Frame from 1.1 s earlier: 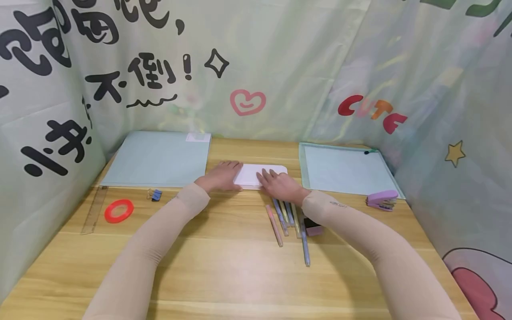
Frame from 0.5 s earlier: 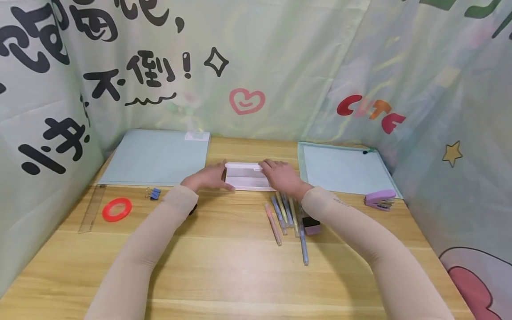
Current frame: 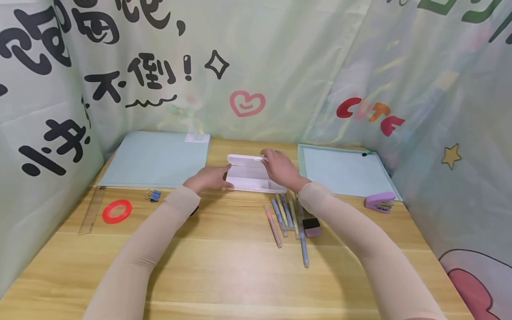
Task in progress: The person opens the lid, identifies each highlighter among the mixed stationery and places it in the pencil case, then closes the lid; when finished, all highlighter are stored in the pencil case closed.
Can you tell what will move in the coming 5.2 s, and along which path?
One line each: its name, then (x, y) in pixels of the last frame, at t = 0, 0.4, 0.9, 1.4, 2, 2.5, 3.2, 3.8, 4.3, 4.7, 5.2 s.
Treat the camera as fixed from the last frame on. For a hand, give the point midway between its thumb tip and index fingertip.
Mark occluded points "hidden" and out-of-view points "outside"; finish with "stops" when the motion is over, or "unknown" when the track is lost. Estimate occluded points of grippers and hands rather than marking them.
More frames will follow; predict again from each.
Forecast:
blue highlighter: (278, 214) (278, 214) (278, 214) (278, 214) (278, 215) (276, 212) (264, 166) (257, 174) stops
right hand: (266, 157) (268, 150) (273, 150) (277, 193) (281, 214) (281, 207) (269, 167) (261, 174) (265, 173) (279, 206) (277, 227)

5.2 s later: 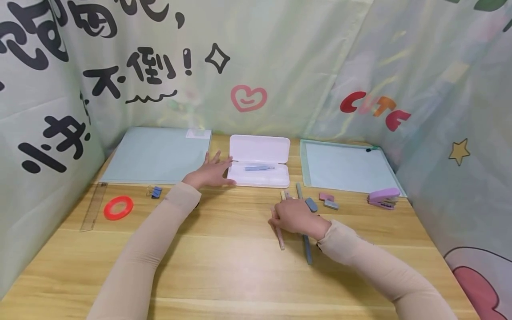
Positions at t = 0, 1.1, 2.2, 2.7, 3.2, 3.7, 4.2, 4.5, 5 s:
peach-pink highlighter: (278, 230) (267, 164) (262, 173) stops
pale yellow highlighter: (285, 201) (285, 201) (285, 201) (284, 205) (281, 203) (275, 188) (258, 165) (257, 168) (259, 170)
right hand: (279, 225) (274, 167) (270, 171) (291, 203) (290, 211) (286, 196) (268, 170) stops

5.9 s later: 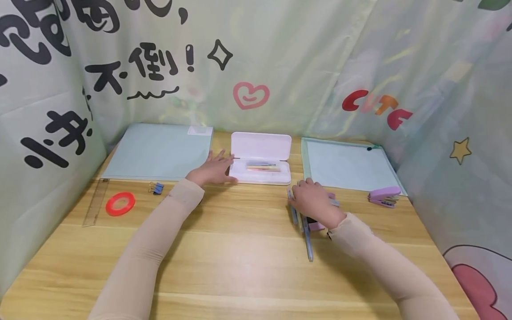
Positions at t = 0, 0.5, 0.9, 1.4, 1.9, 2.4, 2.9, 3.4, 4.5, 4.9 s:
grey-blue highlighter: (294, 209) (290, 205) (288, 200) (268, 165) stops
pale yellow highlighter: (300, 220) (300, 220) (300, 220) (300, 220) (300, 220) (300, 220) (300, 220) (295, 215) (274, 163) (266, 162)
right hand: (298, 203) (297, 208) (297, 204) (279, 172) (273, 165) (282, 169) (300, 202) (300, 215) (282, 168) (273, 164)

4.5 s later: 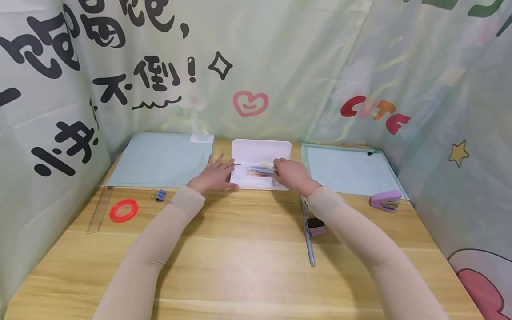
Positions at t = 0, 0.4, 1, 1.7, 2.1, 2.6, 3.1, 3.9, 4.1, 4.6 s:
grey-green highlighter: (304, 206) hidden hidden (303, 202) (302, 201) (300, 194) (277, 172) (264, 171) stops
right hand: (282, 173) (273, 169) (274, 170) (309, 195) (308, 206) (309, 200) (288, 177) (275, 171) (278, 170) (302, 196)

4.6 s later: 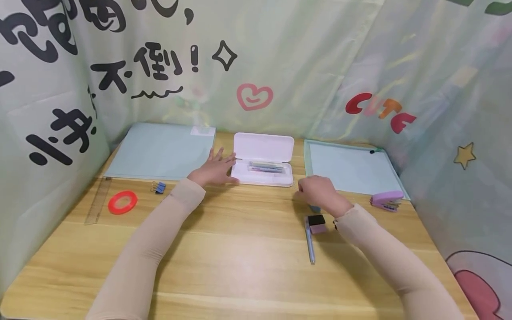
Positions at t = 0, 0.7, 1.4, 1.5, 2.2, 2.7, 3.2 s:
lavender-blue highlighter: (310, 243) (310, 243) (304, 215) (301, 206) (263, 170) (264, 171) (267, 171)
right hand: (305, 194) (310, 227) (303, 198) (298, 189) (261, 170) (276, 170) (286, 149)

